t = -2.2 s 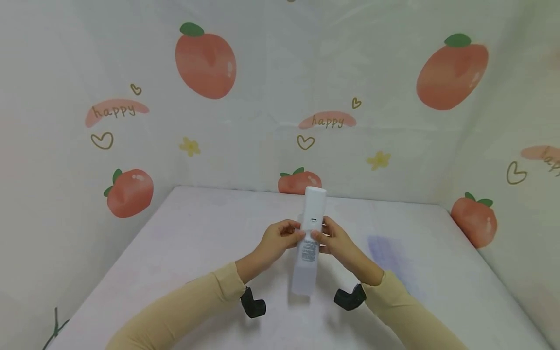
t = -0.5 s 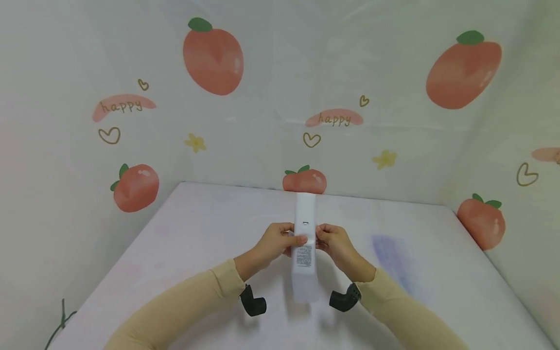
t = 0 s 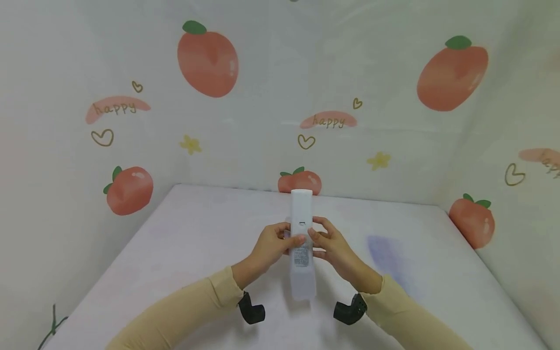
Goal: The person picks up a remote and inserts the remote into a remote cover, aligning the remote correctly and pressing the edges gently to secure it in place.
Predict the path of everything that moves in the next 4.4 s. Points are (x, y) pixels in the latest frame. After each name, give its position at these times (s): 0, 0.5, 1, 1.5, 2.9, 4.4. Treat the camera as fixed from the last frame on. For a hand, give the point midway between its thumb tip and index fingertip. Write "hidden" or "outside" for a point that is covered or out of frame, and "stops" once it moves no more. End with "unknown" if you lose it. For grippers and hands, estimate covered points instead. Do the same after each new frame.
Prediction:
white remote in translucent cover: (302, 244) (313, 240) (308, 244) (305, 246) (300, 231) (305, 247)
left hand: (301, 237) (298, 231) (297, 233) (297, 231) (298, 223) (304, 240)

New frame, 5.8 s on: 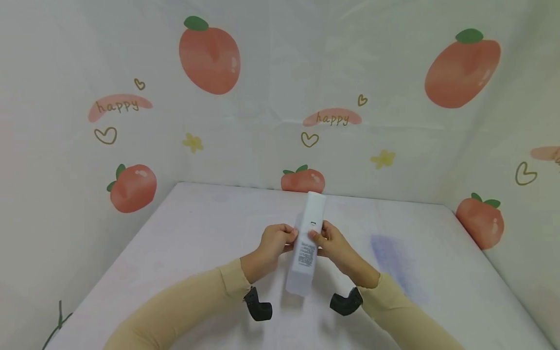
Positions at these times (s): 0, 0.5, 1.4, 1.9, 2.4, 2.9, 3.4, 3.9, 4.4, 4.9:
left hand: (296, 235) (301, 222) (307, 235) (302, 227) (304, 229) (308, 236) (303, 235) (306, 241) (300, 237) (299, 240)

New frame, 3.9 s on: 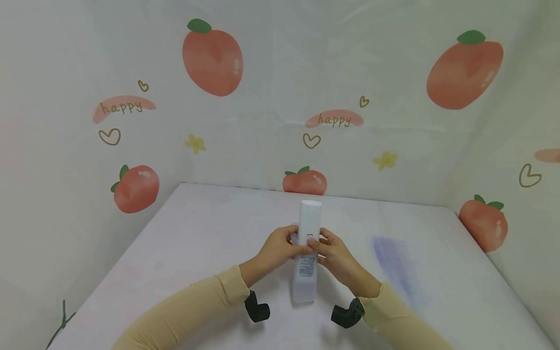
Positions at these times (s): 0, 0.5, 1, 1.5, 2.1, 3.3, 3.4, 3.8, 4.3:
left hand: (308, 242) (301, 238) (300, 241) (300, 242) (298, 228) (304, 237) (304, 236) (306, 240) (310, 245)

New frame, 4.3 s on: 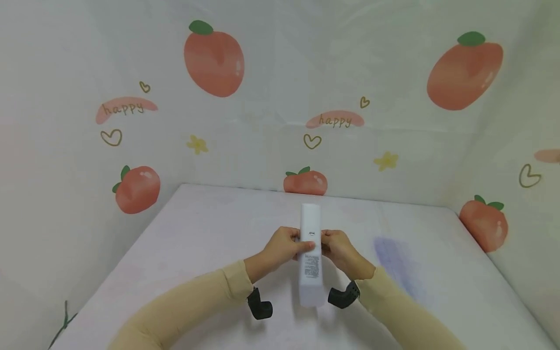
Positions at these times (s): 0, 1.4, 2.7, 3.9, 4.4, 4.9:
left hand: (311, 245) (303, 242) (306, 229) (306, 235) (308, 239) (308, 249)

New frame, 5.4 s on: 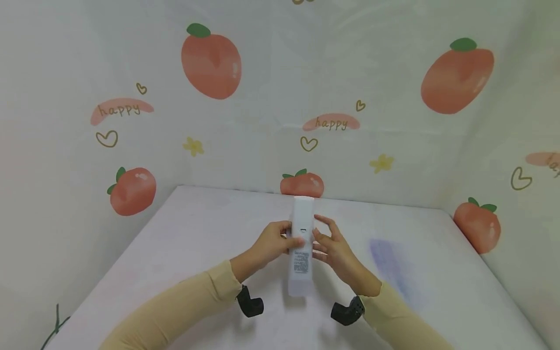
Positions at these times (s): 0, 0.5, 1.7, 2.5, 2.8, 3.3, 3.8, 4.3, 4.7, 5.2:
white remote in translucent cover: (302, 247) (304, 256) (311, 253) (306, 259) (310, 257) (308, 255) (305, 257) (300, 249) (301, 254) (300, 257)
right hand: (311, 226) (306, 238) (311, 237) (305, 241) (307, 239) (307, 238) (312, 236) (309, 244) (311, 247) (307, 239)

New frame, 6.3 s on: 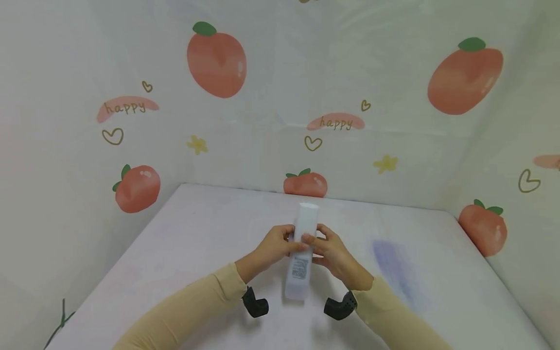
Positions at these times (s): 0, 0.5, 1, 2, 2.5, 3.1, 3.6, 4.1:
white remote in translucent cover: (303, 252) (309, 253) (314, 246) (311, 256) (311, 256) (314, 254) (312, 259) (305, 247)
right hand: (303, 232) (309, 234) (316, 228) (310, 234) (312, 236) (311, 232) (309, 236) (311, 242)

